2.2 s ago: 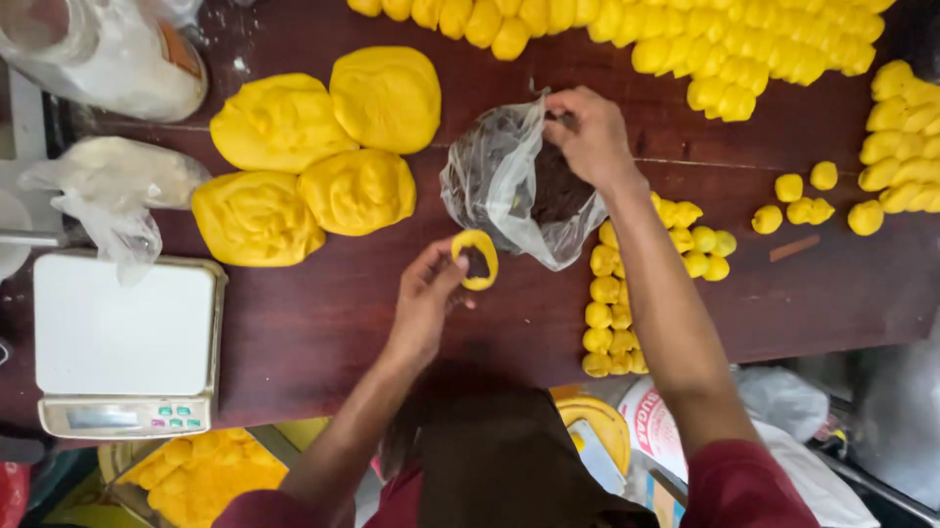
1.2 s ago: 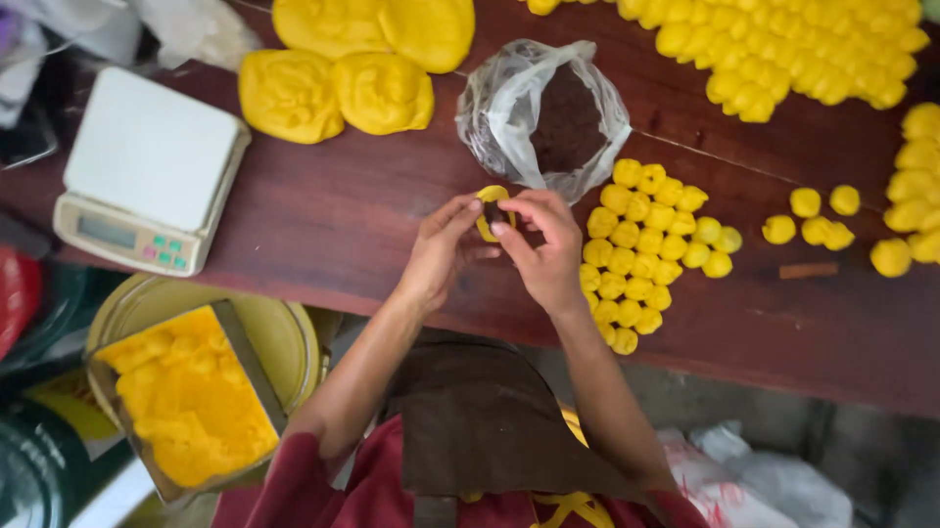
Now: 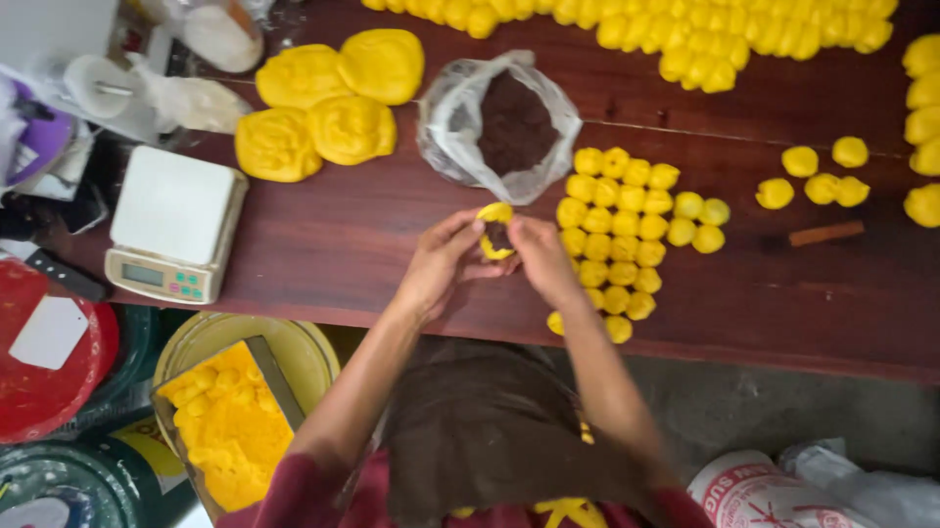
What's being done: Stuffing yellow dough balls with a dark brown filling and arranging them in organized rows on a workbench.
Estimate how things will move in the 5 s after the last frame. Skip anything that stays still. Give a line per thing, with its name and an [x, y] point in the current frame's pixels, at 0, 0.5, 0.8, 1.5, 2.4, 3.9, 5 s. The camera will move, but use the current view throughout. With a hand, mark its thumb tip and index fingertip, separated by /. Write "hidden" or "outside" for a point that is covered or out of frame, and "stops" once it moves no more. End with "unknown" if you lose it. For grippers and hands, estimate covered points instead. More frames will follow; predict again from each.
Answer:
yellow dough ball: [496, 232] [519, 235] [469, 244] [487, 236] [506, 206] [491, 278] [621, 300]
left hand: [477, 226]/[494, 214] [501, 248]/[509, 227] [477, 287]/[492, 202] [476, 231]/[500, 217] [494, 215]/[527, 206] [502, 256]/[529, 234] [546, 295]/[566, 274]
right hand: [516, 225]/[499, 227] [508, 254]/[522, 227] [461, 256]/[467, 239] [463, 248]/[473, 226] [480, 248]/[498, 222] [467, 293]/[490, 270] [624, 303]/[629, 302]

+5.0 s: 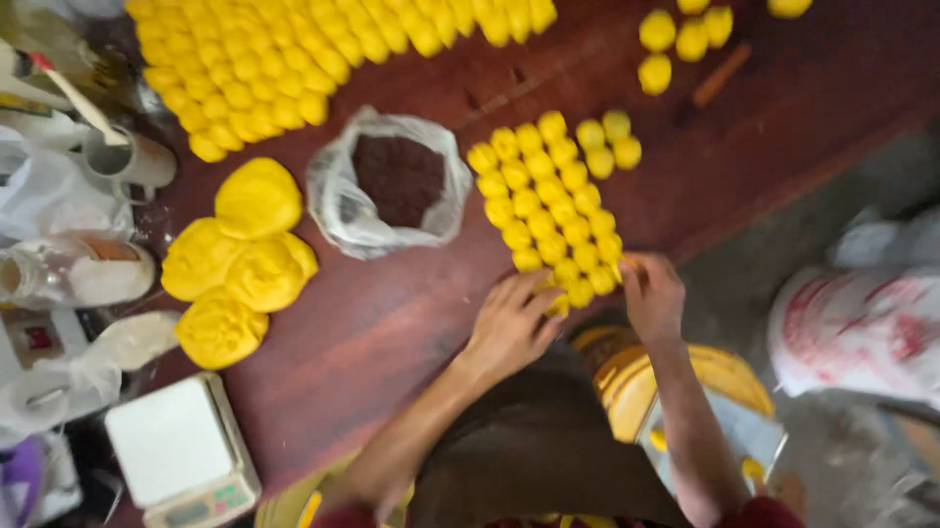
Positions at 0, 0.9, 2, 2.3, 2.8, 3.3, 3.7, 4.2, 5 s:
yellow dough ball: hidden [464, 42] [493, 262] [442, 287] [415, 334] [452, 344] [469, 265] [454, 252] [427, 257]
left hand: [554, 320]/[556, 291] [423, 310]/[424, 297] [479, 268]/[497, 271] [431, 297]/[437, 289] [418, 345]/[415, 331] [448, 352]/[447, 342] [447, 269]/[465, 257] [455, 248]/[461, 242] [417, 262]/[422, 248]
right hand: [623, 264]/[627, 259] [475, 51]/[478, 37] [481, 259]/[482, 248] [449, 250]/[446, 255] [469, 212]/[453, 172] [456, 184]/[450, 173] [478, 235]/[472, 211] [465, 268]/[457, 242] [455, 203]/[452, 181]

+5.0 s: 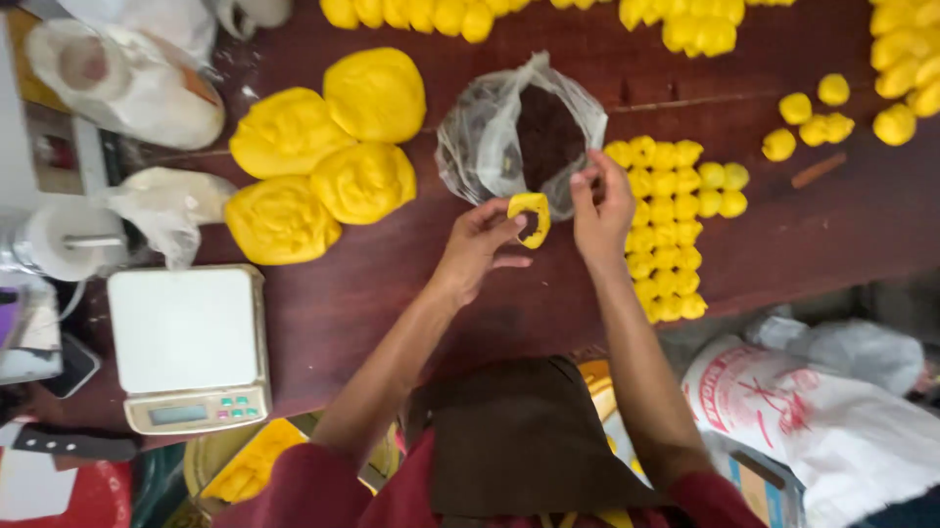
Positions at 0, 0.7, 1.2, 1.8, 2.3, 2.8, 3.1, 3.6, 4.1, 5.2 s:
yellow dough ball: [529, 220] [570, 272] [551, 315] [558, 306] [588, 315] [548, 300] [561, 296] [614, 334] [584, 310] [531, 273]
left hand: [520, 220]/[526, 209] [567, 280]/[556, 252] [580, 347]/[577, 289] [563, 288]/[556, 271] [630, 329]/[622, 279] [596, 320]/[590, 259] [597, 312]/[598, 269] [663, 339]/[652, 282] [620, 300]/[637, 289] [505, 267]/[520, 246]
right hand: [571, 182]/[580, 160] [580, 272]/[569, 242] [570, 307]/[547, 287] [554, 321]/[558, 293] [618, 316]/[609, 300] [565, 297]/[563, 278] [591, 312]/[577, 285] [625, 348]/[626, 319] [598, 334]/[607, 300] [550, 276]/[543, 258]

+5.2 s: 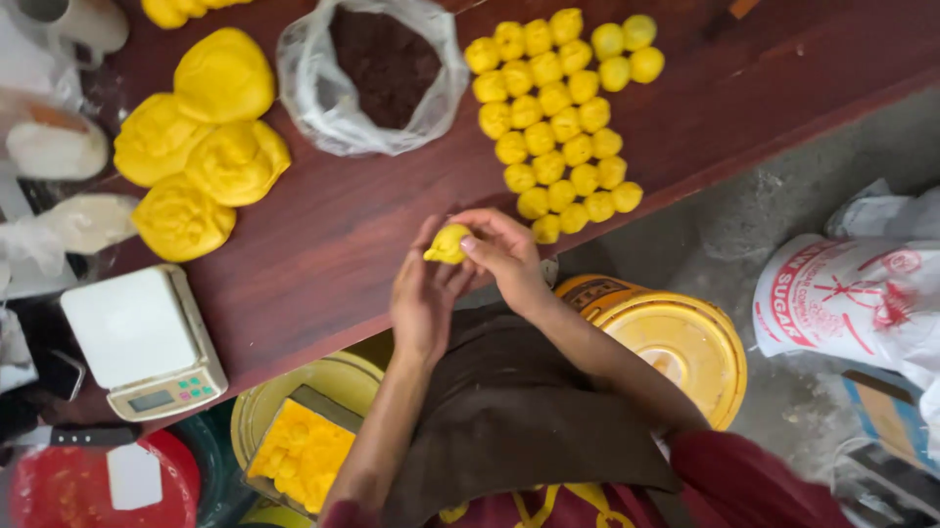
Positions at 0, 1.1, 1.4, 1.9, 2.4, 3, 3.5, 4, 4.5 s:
yellow dough ball: [449, 243] [531, 240] [616, 189] [638, 194] [658, 187] stops
yellow dough ball: outside outside outside outside outside [288, 42] [411, 188] [348, 248] [368, 246]
left hand: [413, 248]/[434, 217] [512, 231]/[522, 220] [581, 221]/[585, 200] [422, 240]/[430, 231] [260, 34]/[251, 16] [288, 70]/[289, 73] [420, 197]/[416, 181] [372, 246]/[383, 237] [379, 240]/[384, 227]
right hand: [465, 242]/[456, 224] [534, 247]/[542, 227] [616, 197]/[626, 187] [640, 205]/[645, 183] [479, 265]/[481, 230] [522, 198]/[525, 168] [417, 178]/[423, 169] [430, 115]/[429, 100] [466, 102]/[466, 78]

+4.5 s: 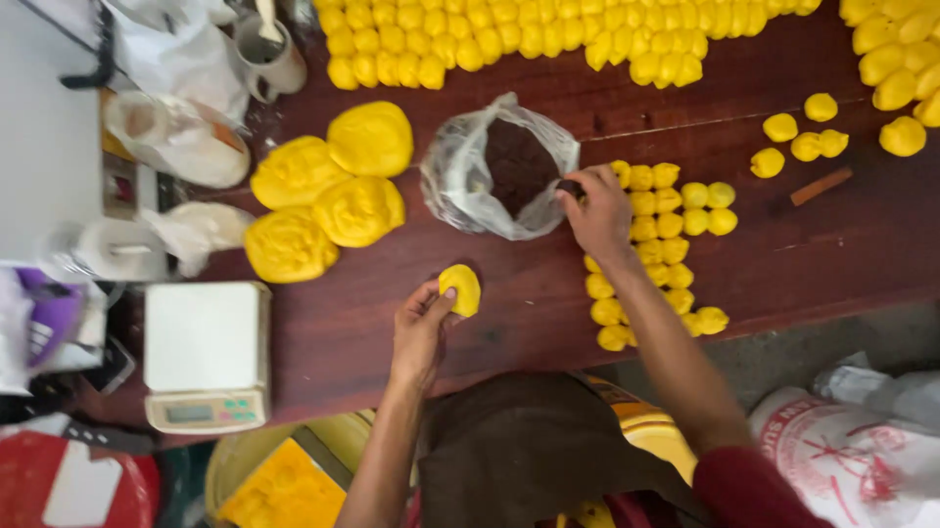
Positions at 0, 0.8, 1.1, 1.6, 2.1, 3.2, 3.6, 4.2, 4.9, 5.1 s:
yellow dough ball: [460, 290] [489, 266] [481, 277] [492, 319] [488, 262] [472, 275] [440, 245] [519, 284] [472, 309] [468, 313]
left hand: [451, 289]/[457, 279] [488, 267]/[493, 254] [480, 274]/[487, 264] [488, 318]/[490, 301] [471, 257]/[485, 250] [478, 268]/[473, 257] [416, 251]/[432, 231] [507, 289]/[504, 264] [501, 326]/[477, 277] [487, 351]/[465, 274]
right hand: [558, 195]/[566, 177] [540, 212]/[542, 203] [508, 182]/[514, 161] [482, 186]/[490, 166] [529, 238]/[516, 237] [490, 282]/[490, 265] [513, 177]/[499, 163] [520, 279]/[508, 268] [510, 293]/[491, 284] [513, 308]/[494, 284]

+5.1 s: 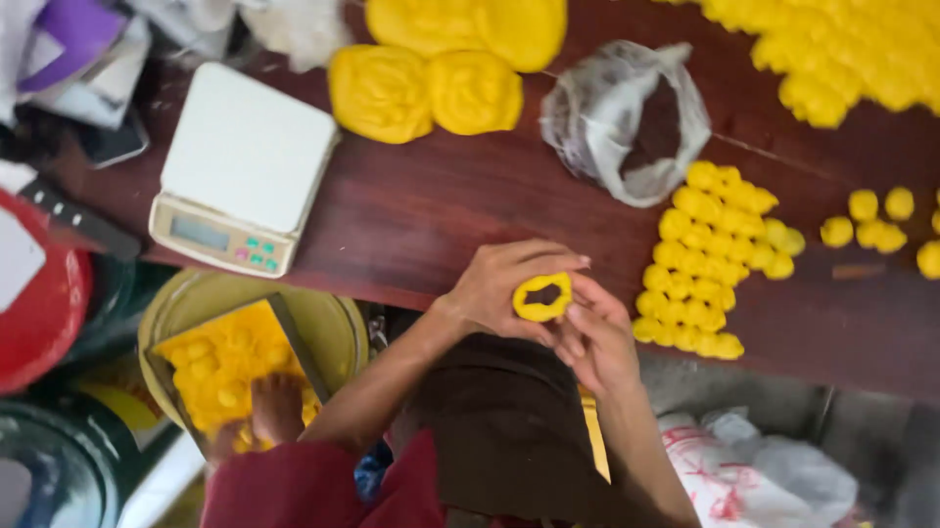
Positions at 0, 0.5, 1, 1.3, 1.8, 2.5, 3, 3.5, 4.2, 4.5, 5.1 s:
yellow dough ball: [542, 296] [628, 354] [582, 296] [570, 258] [547, 296] [555, 261] [591, 259] [802, 371] [805, 358] [793, 363] [793, 363]
yellow dough ball: [747, 109] [747, 109] [747, 109] [747, 109] [747, 109] [747, 109] [747, 109] [747, 109] [747, 109] [747, 109] [654, 266]
left hand: [557, 346]/[577, 265] [616, 316]/[614, 314] [599, 303]/[575, 295] [620, 263]/[629, 226] [545, 264]/[570, 254] [525, 278]/[542, 244] [545, 259]/[551, 241] [618, 302]/[624, 287] [728, 333]/[742, 325] [806, 168]/[836, 149] [726, 321]/[771, 290]
right hand: [576, 313]/[566, 280] [617, 346]/[621, 328] [597, 291]/[597, 289] [589, 291]/[593, 252] [605, 312]/[618, 271] [553, 274]/[572, 247] [572, 269]/[582, 262] [780, 368]/[793, 370] [784, 358]/[790, 352] [801, 385]/[815, 375] [706, 286]/[708, 270]

